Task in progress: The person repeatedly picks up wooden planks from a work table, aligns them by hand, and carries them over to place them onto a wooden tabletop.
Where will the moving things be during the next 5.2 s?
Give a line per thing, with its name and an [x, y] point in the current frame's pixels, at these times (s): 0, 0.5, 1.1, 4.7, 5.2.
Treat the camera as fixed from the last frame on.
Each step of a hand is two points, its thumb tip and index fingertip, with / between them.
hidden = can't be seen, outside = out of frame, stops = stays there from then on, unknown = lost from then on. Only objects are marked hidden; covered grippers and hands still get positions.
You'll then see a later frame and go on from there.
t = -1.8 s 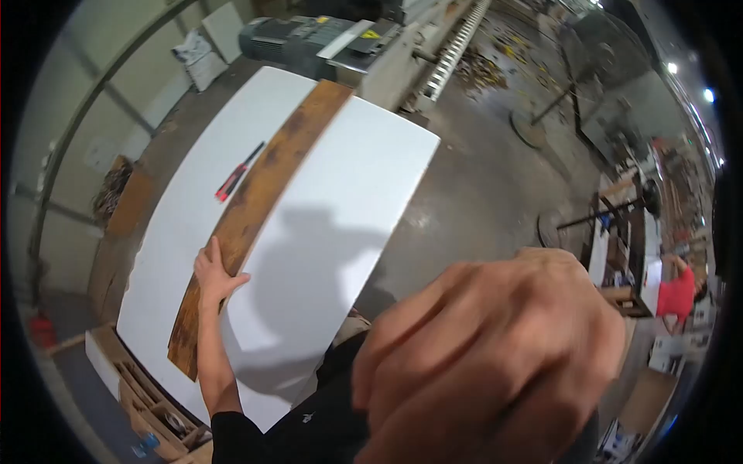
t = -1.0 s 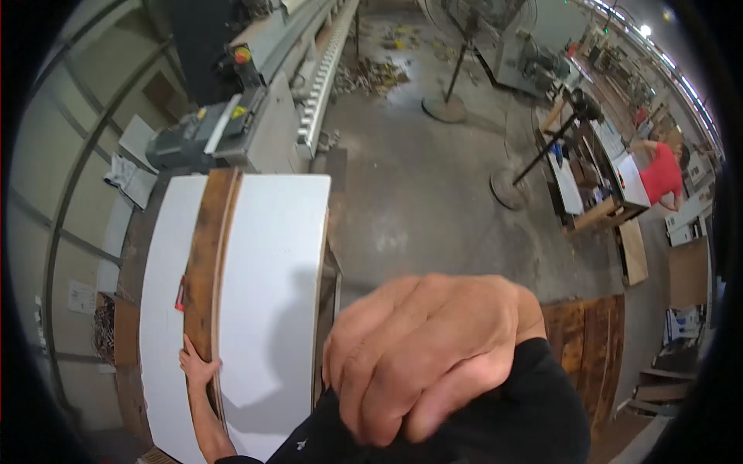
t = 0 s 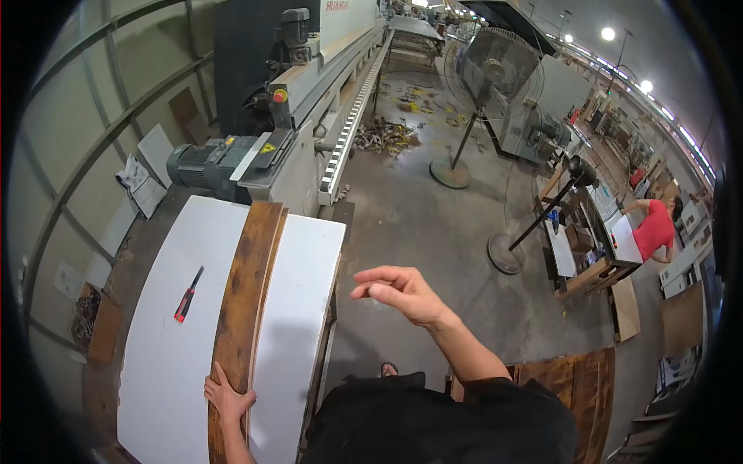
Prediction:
stack of brown wooden planks: [237, 331] [238, 331] [235, 332] hidden [248, 306]
right hand: [372, 290]/[357, 278] [366, 331]/[356, 323] [360, 338]/[354, 332] unknown

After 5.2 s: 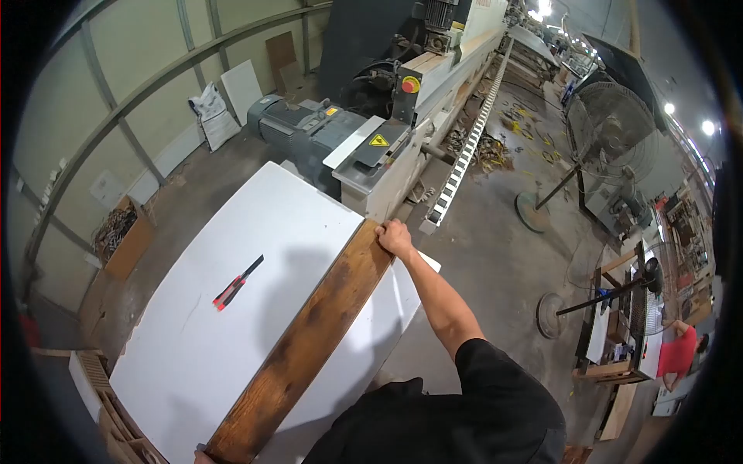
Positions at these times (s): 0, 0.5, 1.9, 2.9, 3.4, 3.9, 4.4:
stack of brown wooden planks: [310, 339] [307, 330] [322, 332] [321, 330] [321, 330] [321, 330] [297, 373]
brown wooden plank: hidden hidden [355, 185] [340, 202] [311, 242] [293, 337] [284, 380]
left hand: [201, 446]/[212, 455] [201, 431]/[186, 441] [307, 350]/[282, 337] [295, 293]/[270, 249] [258, 347]/[235, 300] [252, 452]/[218, 414] outside/[205, 447]
right hand: [378, 228]/[383, 228] [393, 270]/[408, 257] unknown

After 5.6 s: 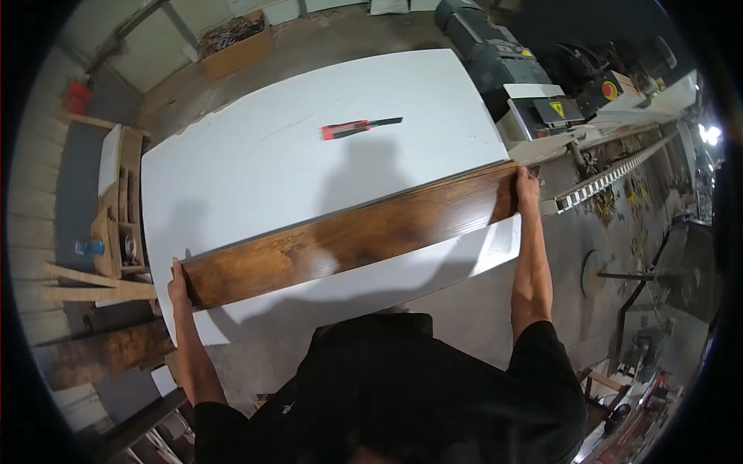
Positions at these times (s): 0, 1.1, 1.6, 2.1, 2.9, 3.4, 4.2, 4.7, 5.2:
stack of brown wooden planks: [352, 234] [285, 305] [295, 256] [383, 240] [395, 233] [403, 231] [444, 223] [426, 228] [421, 230]
brown wooden plank: [352, 240] [292, 270] hidden hidden hidden hidden hidden hidden hidden
brown wooden plank: hidden [481, 122] [481, 122] [481, 122] [481, 122] [481, 122] [475, 137] [412, 196] [462, 207]
left hand: [173, 262]/[184, 271] [166, 314]/[166, 301] [154, 284]/[158, 275] [154, 283]/[160, 272] [151, 283]/[158, 276] [151, 255]/[146, 255] [404, 142]/[381, 137] [285, 223]/[261, 219] [271, 255]/[268, 249]
right hand: [521, 167]/[521, 175] [540, 218]/[532, 208] [547, 178]/[535, 179] [558, 202]/[536, 185] [563, 200]/[533, 182] [561, 200]/[532, 185] [561, 202]/[532, 186] [560, 201]/[538, 180] [561, 199]/[534, 179]

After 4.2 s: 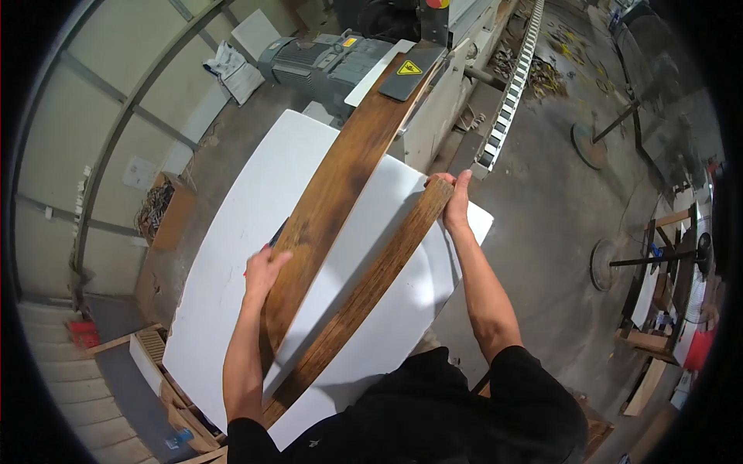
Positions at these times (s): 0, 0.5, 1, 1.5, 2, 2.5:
stack of brown wooden planks: [362, 302] [359, 308] [356, 313] [346, 317] [327, 341] [278, 399]
brown wooden plank: [322, 215] [322, 299] [336, 312] hidden hidden hidden
left hand: [289, 255]/[273, 262] [264, 370]/[248, 377] [269, 400]/[266, 395] [298, 411]/[262, 386] [254, 439]/[229, 441] [230, 460]/[229, 440]
right hand: [472, 172]/[432, 181] [471, 170]/[435, 167] [469, 169]/[432, 170] [468, 171]/[427, 177] [473, 169]/[462, 166] [462, 175]/[430, 167]

